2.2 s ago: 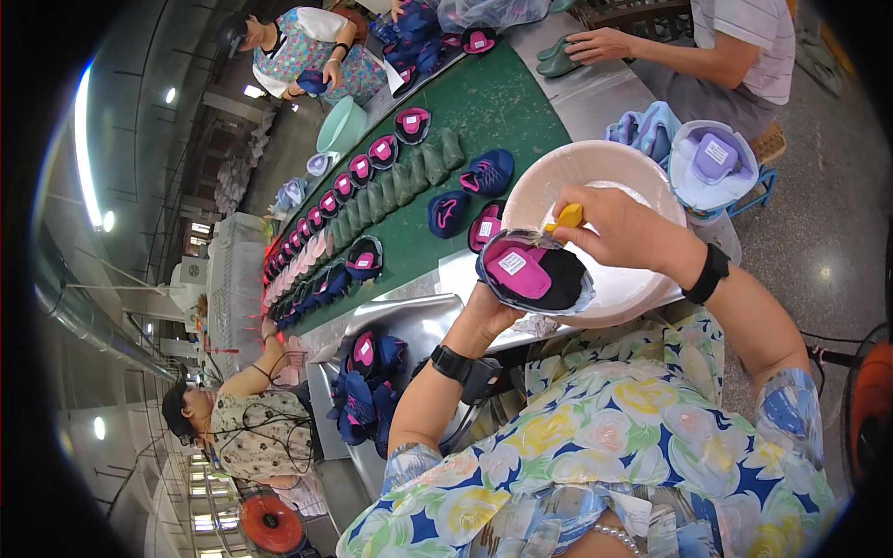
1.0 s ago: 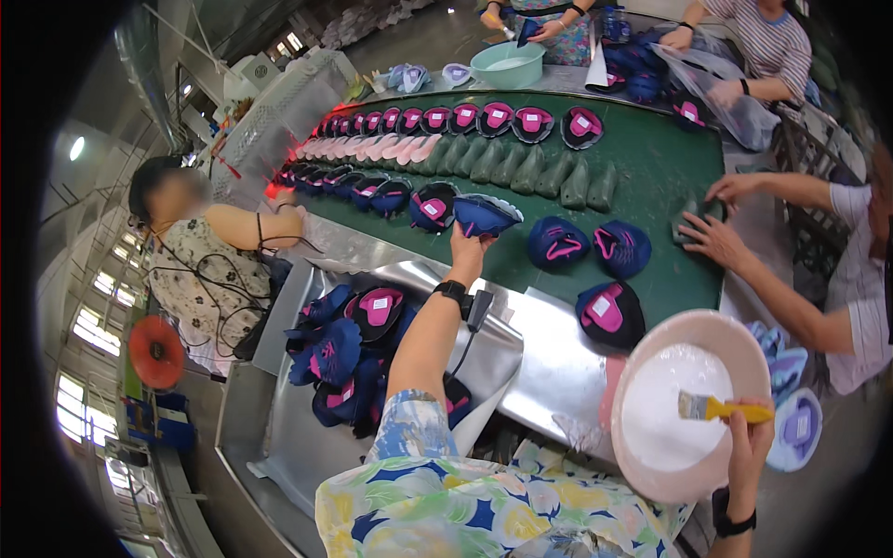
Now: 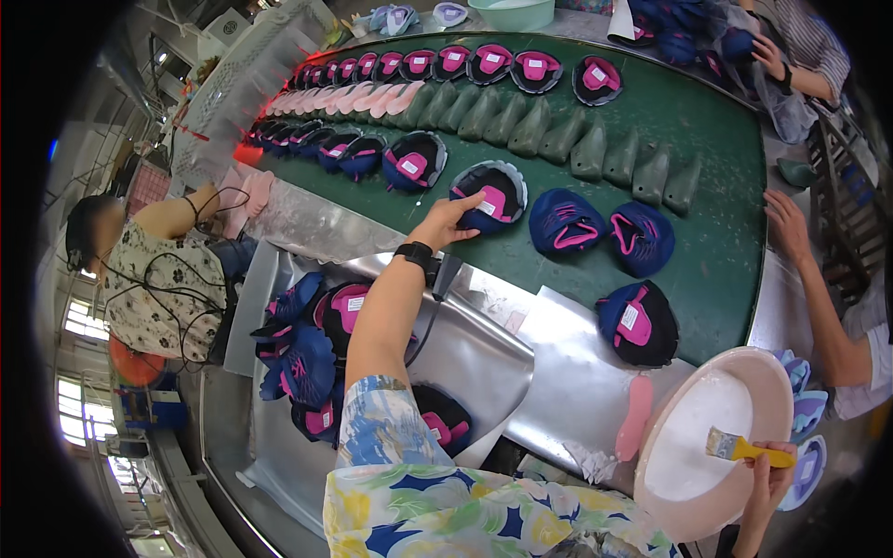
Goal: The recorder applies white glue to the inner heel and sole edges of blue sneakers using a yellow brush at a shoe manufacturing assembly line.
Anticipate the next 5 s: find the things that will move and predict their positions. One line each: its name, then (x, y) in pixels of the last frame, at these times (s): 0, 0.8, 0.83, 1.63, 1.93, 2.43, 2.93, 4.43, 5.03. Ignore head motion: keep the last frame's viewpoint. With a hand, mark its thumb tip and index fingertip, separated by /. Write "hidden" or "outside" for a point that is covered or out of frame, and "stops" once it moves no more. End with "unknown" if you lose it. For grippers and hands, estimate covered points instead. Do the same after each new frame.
yellow-handled glue brush: (746, 451) (710, 491) (720, 481) (785, 362) (790, 365) (741, 395) (708, 496) (756, 455) (725, 453)
navy and pink shoe upper: (490, 197) (374, 147) stops
navy and pink shoe upper: (567, 225) (567, 225) (567, 225) (567, 225) (567, 225) (567, 225) (567, 225) (615, 348) (681, 374)
left hand: (475, 188)/(468, 196) (735, 472)/(730, 483) (740, 465)/(738, 473) (796, 339)/(790, 360) (803, 349)/(790, 366) (760, 371)/(753, 389) (730, 468)/(727, 488) (588, 359)/(622, 331) (647, 378)/(671, 341)
right hand: (766, 453)/(770, 445) (683, 554)/(693, 553) (689, 557)/(702, 554) (561, 547)/(558, 548) (565, 545)/(563, 547) (576, 537)/(574, 540) (688, 519)/(700, 517) (754, 463)/(764, 449) (742, 449)/(731, 441)

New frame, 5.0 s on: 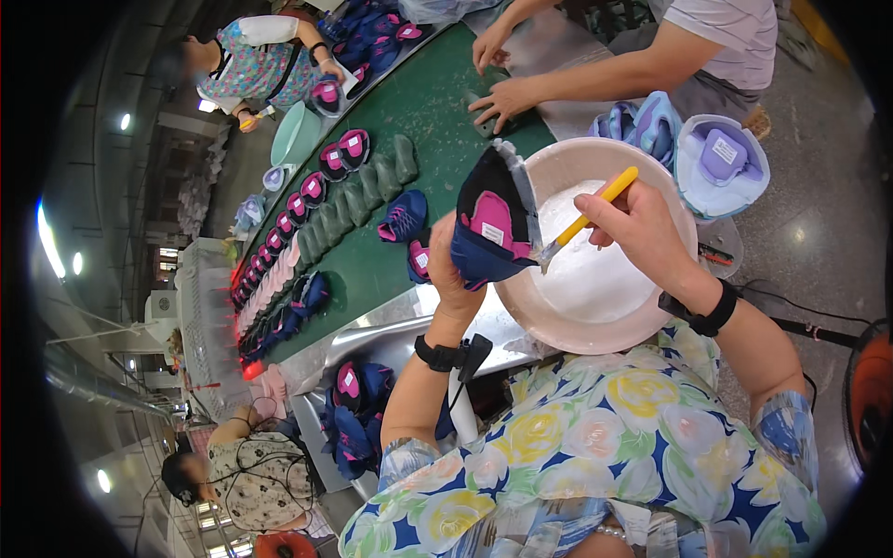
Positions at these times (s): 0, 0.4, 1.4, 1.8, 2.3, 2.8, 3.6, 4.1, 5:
yellow-handled glue brush: (586, 219) (574, 226) (572, 227) (582, 203) (591, 201) (644, 156) (610, 231) (534, 281) (557, 218)
navy and pink shoe upper: (495, 218) (499, 267) (474, 266) (323, 263) (313, 287) stops
navy and pink shoe upper: (403, 216) (403, 216) (403, 216) (403, 216) (403, 216) (403, 216) (452, 222) (377, 222) (473, 224)
left hand: (481, 243)/(451, 213) (472, 233)/(517, 232) (464, 246)/(483, 222) (353, 258)/(345, 248) (337, 294)/(331, 296) (305, 305)/(310, 315) (423, 238)/(430, 220) (364, 242)/(358, 222) (458, 254)/(435, 223)
right hand: (583, 201)/(590, 207) (587, 246)/(579, 225) (579, 238)/(573, 222) (603, 197)/(596, 187) (599, 187)/(601, 182) (645, 147)/(652, 133) (620, 220)/(621, 211) (537, 290)/(538, 281) (549, 203)/(566, 209)

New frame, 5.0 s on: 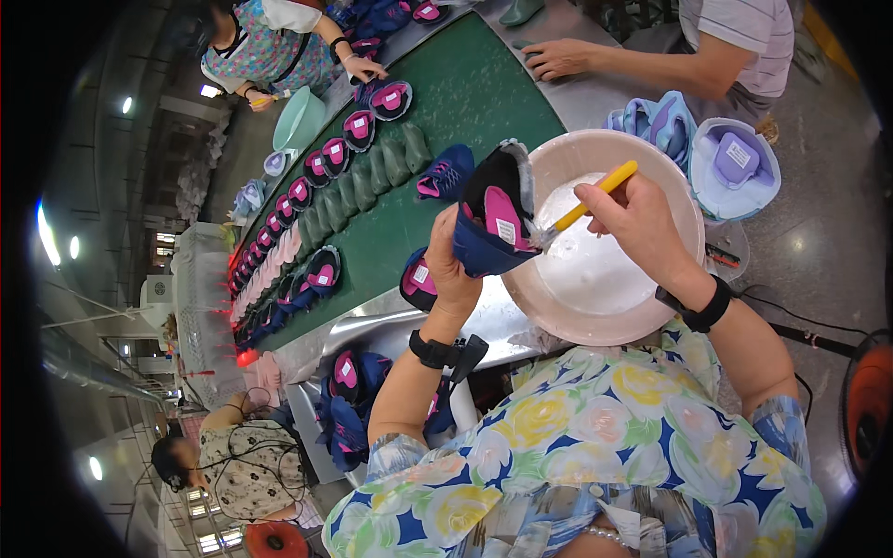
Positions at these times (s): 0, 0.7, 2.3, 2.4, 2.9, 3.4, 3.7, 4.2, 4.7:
yellow-handled glue brush: (586, 205) (544, 257) (518, 282) (528, 254) (590, 225) (580, 222) (559, 246) (595, 249) (579, 182)
navy and pink shoe upper: (495, 209) (527, 288) (448, 243) (431, 251) (332, 263) stops
navy and pink shoe upper: (423, 279) (423, 279) (423, 279) (423, 279) (423, 279) (444, 277) (439, 275) (453, 281) (491, 239)
left hand: (482, 238)/(460, 205) (509, 257)/(543, 262) (446, 256)/(420, 226) (434, 264)/(412, 240) (344, 270)/(329, 266) (433, 277)/(423, 247) (436, 294)/(426, 273) (442, 285)/(442, 265) (461, 252)/(460, 214)
right hand: (581, 190)/(594, 197) (553, 275)/(544, 254) (534, 279)/(533, 258) (538, 258)/(536, 244) (606, 207)/(603, 198) (583, 218)/(587, 209) (559, 252)/(561, 242) (601, 255)/(598, 243) (584, 183)/(599, 169)

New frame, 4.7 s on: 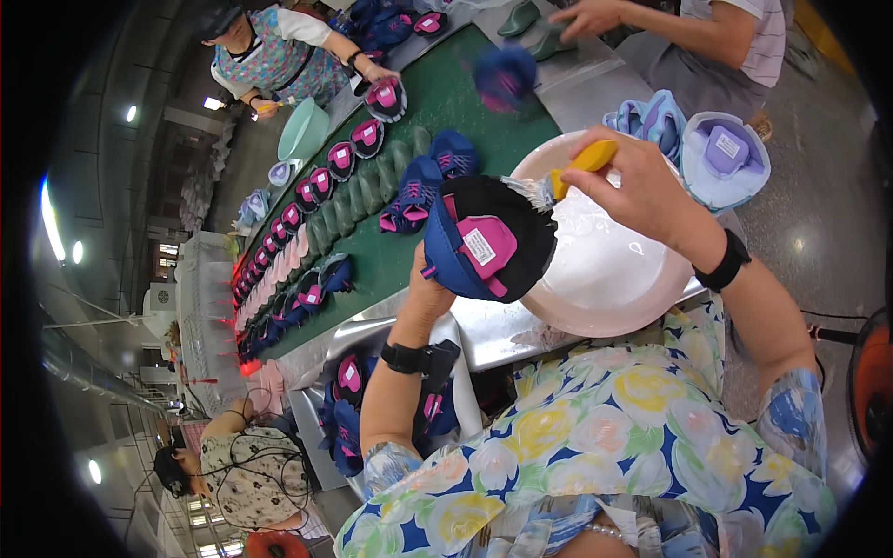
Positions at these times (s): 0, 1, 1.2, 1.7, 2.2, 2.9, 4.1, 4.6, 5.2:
yellow-handled glue brush: (565, 174) (552, 239) (528, 225) (535, 208) (533, 213) (550, 231) (597, 204) (625, 202) (631, 224)
navy and pink shoe upper: (488, 237) (524, 275) (520, 269) (523, 265) (511, 265) (463, 232) (340, 248) stops
bunch of navy and pink shoe uppers: (426, 184) (426, 184) (426, 184) (426, 184) (426, 184) (426, 184) (424, 199) (404, 263) (361, 359)
navy and pink shoe upper: (505, 77) (505, 77) (505, 77) (505, 77) (505, 77) (505, 77) (505, 77) (505, 77) (450, 193)
left hand: (460, 249)/(459, 214) (498, 241)/(539, 243) (494, 246)/(534, 249) (486, 243)/(522, 237) (474, 240)/(495, 223) (437, 242)/(431, 206) (421, 204)/(402, 210) (393, 268)/(374, 268) (440, 178)/(427, 178)
right hand: (569, 174)/(583, 162) (561, 255)/(553, 234) (539, 247)/(532, 227) (537, 218)/(538, 200) (556, 227)/(542, 215) (566, 236)/(561, 218) (607, 190)/(607, 183) (638, 189)/(634, 179) (638, 222)/(639, 204)

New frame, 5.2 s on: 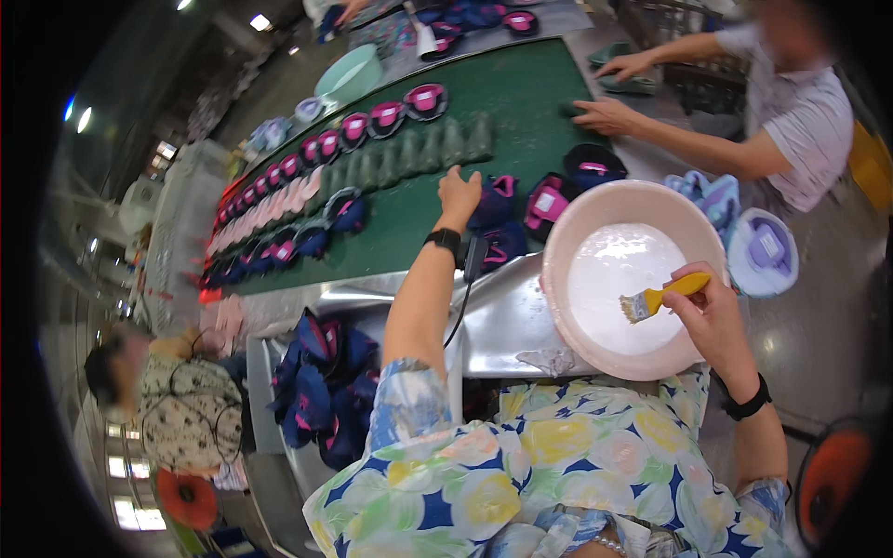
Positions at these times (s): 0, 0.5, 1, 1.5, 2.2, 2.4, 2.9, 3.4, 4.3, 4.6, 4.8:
yellow-handled glue brush: (663, 296) (598, 294) (681, 235) (671, 243) (668, 257) (643, 275) (661, 261) (645, 245) (644, 274) (665, 254) (605, 270)
navy and pink shoe upper: (491, 199) (479, 191) (540, 250) (549, 227) (539, 281) (557, 300) (544, 284) (548, 273) (439, 201) stops
navy and pink shoe upper: (501, 244) (501, 244) (501, 244) (501, 244) (501, 244) (501, 244) (501, 244) (501, 244) (501, 244) (501, 244) (476, 249)
left hand: (475, 178)/(461, 173) (469, 199)/(468, 175) (536, 252)/(546, 230) (528, 235)/(533, 209) (551, 251)/(576, 259) (575, 262)/(601, 273) (550, 250)/(567, 243) (552, 236)/(565, 225) (326, 277)/(323, 280) (429, 242)/(446, 213) (467, 260)/(484, 241)
right hand: (670, 296)/(676, 280) (603, 300)/(603, 286) (695, 245)/(693, 227) (675, 236)/(679, 233) (676, 278)/(683, 252) (643, 296)/(646, 273) (663, 253)/(664, 243) (658, 266)/(653, 252) (663, 268)/(658, 256) (675, 247)/(678, 242) (608, 268)/(615, 259)

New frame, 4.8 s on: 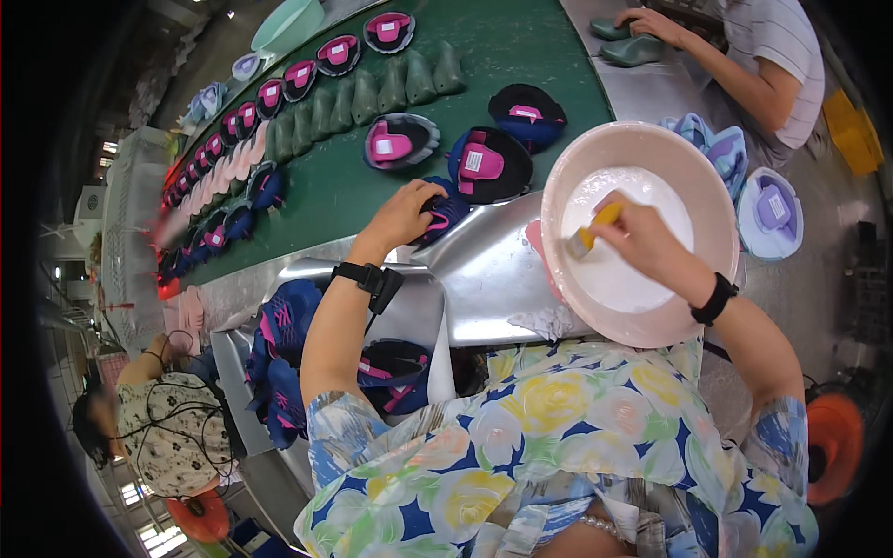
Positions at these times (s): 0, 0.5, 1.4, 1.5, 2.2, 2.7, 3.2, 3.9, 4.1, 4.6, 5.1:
yellow-handled glue brush: (593, 230) (699, 210) (711, 227) (720, 230) (685, 248) (693, 253) (674, 249) (639, 217) (660, 218) (668, 226) (675, 235)
navy and pink shoe upper: (400, 141) (400, 141) (400, 141) (400, 141) (400, 141) (400, 141) (400, 141) (400, 141) (400, 141) (277, 193) (279, 186)
navy and pink shoe upper: (437, 211) (472, 194) (535, 183) (533, 203) (553, 231) (554, 234) (530, 188) (253, 195) stops
navy and pink shoe upper: (490, 165) (490, 165) (490, 165) (490, 165) (490, 165) (490, 165) (490, 165) (490, 165) (490, 165) (490, 165) (449, 167)
left hand: (427, 218)/(445, 195) (458, 205)/(466, 170) (547, 177)/(545, 149) (523, 172)/(553, 186) (547, 207)/(573, 195) (547, 207)/(559, 182) (490, 184)/(494, 146) (275, 211)/(267, 203) (346, 161)/(340, 172) (299, 178)/(283, 224) (439, 137)/(421, 149)
right hand: (597, 229)/(604, 217) (715, 212)/(714, 196) (724, 228)/(722, 212) (727, 241)/(733, 219) (682, 254)/(683, 235) (695, 263)/(694, 241) (685, 258)/(694, 240) (661, 209)/(659, 198) (680, 205)/(678, 199) (688, 216)/(684, 208) (696, 228)/(696, 216)

